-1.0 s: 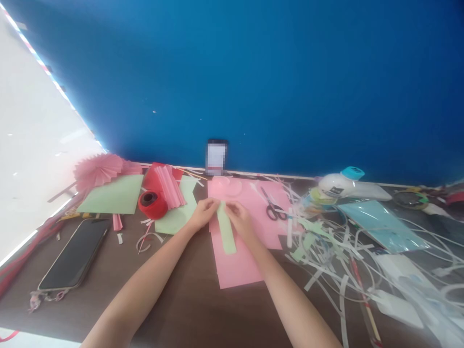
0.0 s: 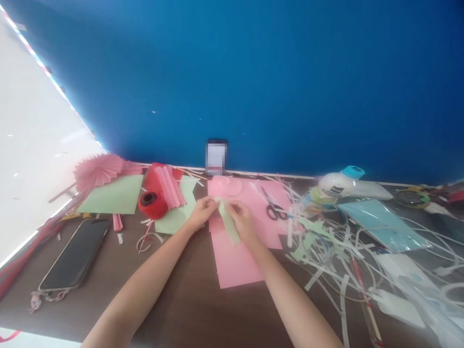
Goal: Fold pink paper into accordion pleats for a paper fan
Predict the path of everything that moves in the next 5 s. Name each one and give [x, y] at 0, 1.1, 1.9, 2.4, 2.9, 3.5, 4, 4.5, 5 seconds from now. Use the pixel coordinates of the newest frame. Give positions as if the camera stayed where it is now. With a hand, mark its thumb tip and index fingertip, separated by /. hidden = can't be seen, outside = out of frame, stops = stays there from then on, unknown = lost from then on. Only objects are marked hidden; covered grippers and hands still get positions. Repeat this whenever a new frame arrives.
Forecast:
light green paper strip: [228, 222] [228, 219] [226, 214] [225, 210] [225, 211] [222, 215] [223, 216] [222, 212] [222, 209]

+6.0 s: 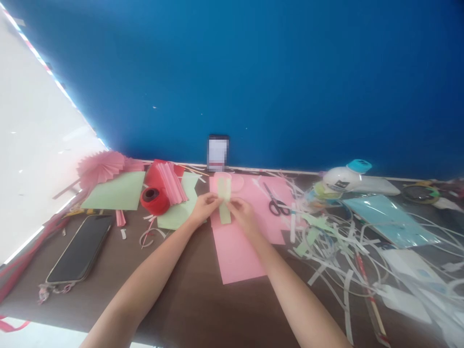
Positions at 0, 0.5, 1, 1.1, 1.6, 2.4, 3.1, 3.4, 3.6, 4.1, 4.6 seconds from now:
light green paper strip: [225, 202] [224, 201] [225, 200] [225, 200] [224, 202] [229, 205] [234, 206] [232, 207] [234, 206] [232, 207] [222, 202]
narrow light green paper strip: hidden hidden hidden hidden hidden [217, 185] [217, 183] [218, 182] [216, 182] [219, 184] [204, 179]
left hand: [223, 199]/[223, 201] [221, 198]/[222, 202] [222, 198]/[222, 202] [224, 200]/[224, 202] [222, 198]/[219, 204] [224, 201]/[224, 201] [223, 199]/[222, 200] [222, 199]/[222, 199] [222, 199]/[221, 198] [224, 203]/[222, 198] [216, 194]/[206, 180]
right hand: [227, 202]/[226, 202] [227, 202]/[227, 201] [229, 200]/[229, 201] [229, 200]/[229, 200] [230, 200]/[229, 201] [230, 201]/[228, 200] [227, 202]/[227, 201] [227, 202]/[226, 202] [227, 202]/[226, 202] [229, 203]/[228, 202] [238, 201]/[236, 201]

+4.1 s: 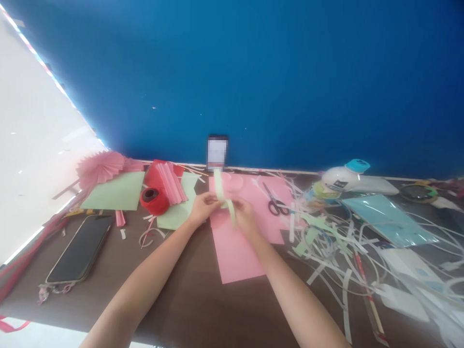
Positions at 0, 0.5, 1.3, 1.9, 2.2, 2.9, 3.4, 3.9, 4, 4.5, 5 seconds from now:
light green paper strip: [231, 207] [221, 202] [233, 187] [218, 204] [218, 205] [217, 205] [216, 204] [221, 201] [222, 200] [223, 202] [228, 200]
narrow light green paper strip: [218, 184] [204, 179] [175, 182] stops
left hand: [224, 203]/[221, 198] [215, 194]/[206, 180] [217, 198]/[222, 198] [219, 196]/[221, 196] [214, 192]/[217, 193] [213, 191]/[211, 193] [214, 193]/[210, 192] [211, 190]/[213, 190] [210, 189]/[212, 191] stops
right hand: [228, 203]/[227, 202] [237, 201]/[235, 201] [234, 193]/[232, 194] [225, 209]/[224, 213] [225, 211]/[223, 214] [230, 211]/[229, 213] [226, 212]/[226, 211] [230, 212]/[232, 213] [231, 211]/[234, 212] [235, 210]/[237, 211] [245, 208]/[245, 206]

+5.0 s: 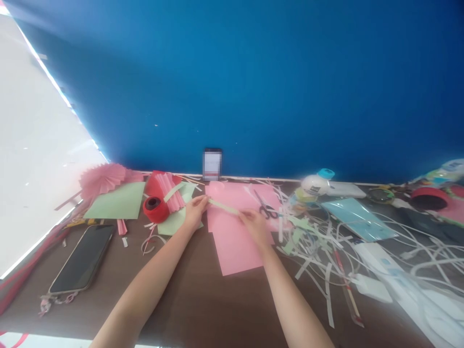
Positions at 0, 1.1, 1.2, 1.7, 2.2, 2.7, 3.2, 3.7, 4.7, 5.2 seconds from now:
light green paper strip: [223, 206] [228, 215] [225, 214] [219, 229] [219, 226] [217, 228] [217, 230] [211, 232] [205, 233] [207, 229]
smartphone with charm strap: [83, 258] [83, 258] [83, 258] [83, 258] [83, 258] [83, 258] [83, 258] [83, 258] [88, 251] [83, 271]
left hand: [207, 197]/[206, 196] [221, 218]/[227, 218] [213, 216]/[218, 214] [199, 227]/[202, 226] [199, 227]/[201, 225] [197, 223]/[197, 230] [195, 222]/[197, 232] [196, 222]/[195, 232] [99, 247]/[75, 257] [81, 268]/[93, 254]
right hand: [239, 212]/[239, 211] [244, 214]/[238, 212] [243, 214]/[237, 212] [243, 236]/[237, 238] [242, 240]/[238, 223] [228, 205]/[221, 191] [217, 184]/[212, 177] [221, 185]/[215, 179] [225, 226]/[219, 216] [230, 236]/[225, 230]

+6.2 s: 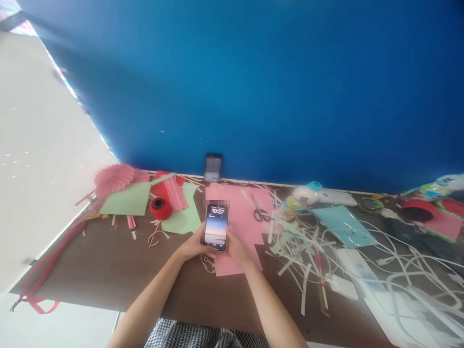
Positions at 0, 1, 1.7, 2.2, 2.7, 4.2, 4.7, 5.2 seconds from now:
left hand: [216, 251]/[213, 219] [210, 247]/[209, 216] [209, 246]/[208, 216] [209, 247]/[207, 216] [209, 247]/[209, 217] [209, 250]/[211, 218] [207, 247]/[209, 217] [205, 243]/[209, 216]
right hand: [225, 225]/[216, 220] [220, 249]/[217, 219] [220, 243]/[219, 216] [221, 243]/[217, 217] [220, 243]/[217, 218] [227, 224]/[220, 229] [223, 229]/[217, 219] [222, 241]/[216, 220]

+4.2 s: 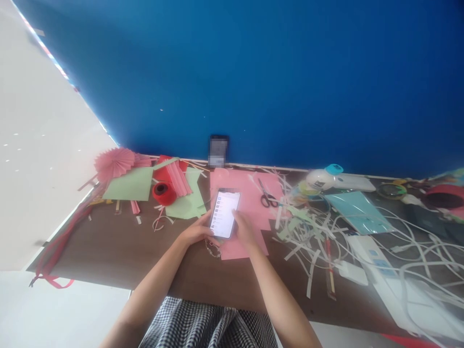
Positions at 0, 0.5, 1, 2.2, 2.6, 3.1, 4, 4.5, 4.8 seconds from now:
left hand: [214, 235]/[217, 204] [212, 233]/[214, 203] [210, 229]/[214, 202] [209, 231]/[215, 201] [209, 231]/[215, 202] [210, 231]/[214, 201] [218, 233]/[214, 202] [215, 221]/[214, 202] [217, 228]/[213, 201]
right hand: [233, 210]/[226, 214] [229, 215]/[223, 205] [228, 227]/[221, 205] [228, 219]/[230, 200] [228, 217]/[229, 200] [228, 219]/[228, 202] [227, 229]/[224, 203] [226, 227]/[222, 205] [225, 219]/[223, 203]

